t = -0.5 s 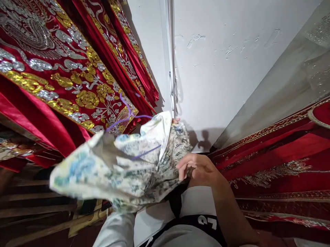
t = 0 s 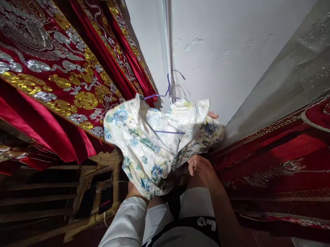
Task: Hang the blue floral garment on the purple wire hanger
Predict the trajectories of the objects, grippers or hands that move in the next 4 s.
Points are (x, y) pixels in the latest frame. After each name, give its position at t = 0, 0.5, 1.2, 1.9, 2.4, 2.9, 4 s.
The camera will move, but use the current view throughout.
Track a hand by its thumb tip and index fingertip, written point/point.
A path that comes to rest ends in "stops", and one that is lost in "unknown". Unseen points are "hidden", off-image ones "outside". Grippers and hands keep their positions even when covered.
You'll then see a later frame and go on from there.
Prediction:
blue floral garment: (157, 148) (168, 145) (177, 136) (172, 139) (172, 136) (187, 152) (167, 147)
right hand: (196, 159)/(188, 164) (178, 158)/(179, 165) (173, 149)/(177, 155) (172, 121)/(173, 129) (172, 150)/(173, 158) (181, 139)/(177, 151) (192, 129)/(190, 130)

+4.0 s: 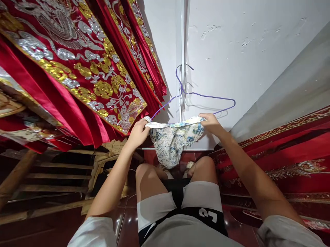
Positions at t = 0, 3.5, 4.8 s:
blue floral garment: (174, 139) (179, 135) (182, 127)
left hand: (150, 126)/(149, 129) (161, 141)/(158, 135) (181, 154)/(180, 153)
right hand: (201, 124)/(198, 124) (222, 114)/(217, 119) (180, 154)/(182, 163)

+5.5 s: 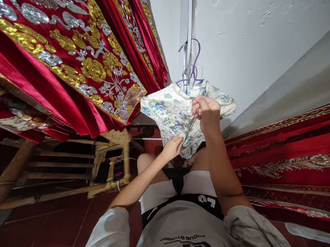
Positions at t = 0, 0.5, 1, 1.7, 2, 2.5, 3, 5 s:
blue floral garment: (183, 118) (187, 121) (186, 114) (192, 154) (185, 142) (178, 135) (180, 132) (196, 113)
purple wire hanger: (192, 81) (192, 81) (192, 81) (192, 81) (192, 81) (192, 81) (192, 81) (197, 72)
left hand: (181, 143)/(181, 146) (190, 101)/(192, 103) unknown
right hand: (193, 95)/(192, 105) (191, 102)/(189, 110) (184, 128)/(184, 135) (194, 127)/(190, 137) (188, 127)/(186, 129) (193, 109)/(189, 99) (207, 119)/(203, 120) unknown

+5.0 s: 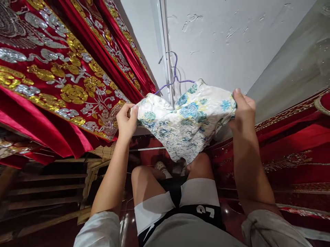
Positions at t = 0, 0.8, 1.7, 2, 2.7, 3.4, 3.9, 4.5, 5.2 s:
blue floral garment: (183, 121) (139, 143) (161, 134) (161, 132) (165, 127) (167, 122) (176, 136) (175, 162) (161, 145)
purple wire hanger: (175, 86) hidden (159, 95) stops

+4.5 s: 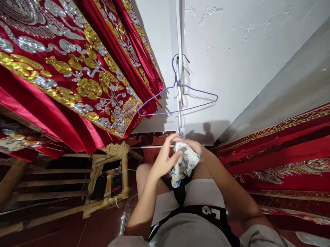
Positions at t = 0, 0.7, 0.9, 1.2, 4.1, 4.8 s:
blue floral garment: (186, 162) (169, 144) (173, 139) (179, 137) (188, 126) (177, 132)
purple wire hanger: (177, 95) (177, 95) (177, 95) (177, 95) (207, 77) (185, 96)
left hand: (183, 151)/(183, 136) (145, 146)/(144, 151) (141, 129)/(142, 133) (147, 117)/(149, 119) (148, 128)/(162, 127) (175, 153)/(171, 144)
right hand: (179, 140)/(179, 149) (190, 124)/(182, 120) (199, 126)/(193, 125) (196, 127)/(192, 127) (243, 101)/(238, 108) (209, 142)/(208, 143)

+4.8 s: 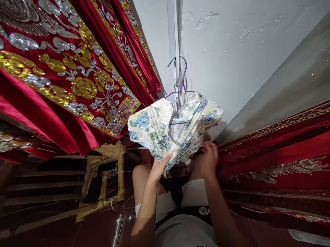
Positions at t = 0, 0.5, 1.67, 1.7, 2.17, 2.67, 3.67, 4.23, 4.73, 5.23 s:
blue floral garment: (174, 132) (169, 131) (180, 134) (180, 133) (179, 130) (182, 127) (180, 153) (177, 146) (177, 138) (178, 138)
left hand: (172, 153)/(168, 145) (159, 151)/(150, 146) (177, 111)/(178, 109) (178, 110)/(179, 110) (174, 108)/(174, 109) unknown
right hand: (206, 142)/(205, 143) (182, 150)/(182, 160) (180, 109)/(178, 120) (181, 110)/(179, 121) (180, 116)/(178, 125) (181, 144)/(180, 152) (178, 140)/(177, 134) (189, 122)/(185, 121) (196, 122)/(196, 122) (199, 125)/(198, 122)

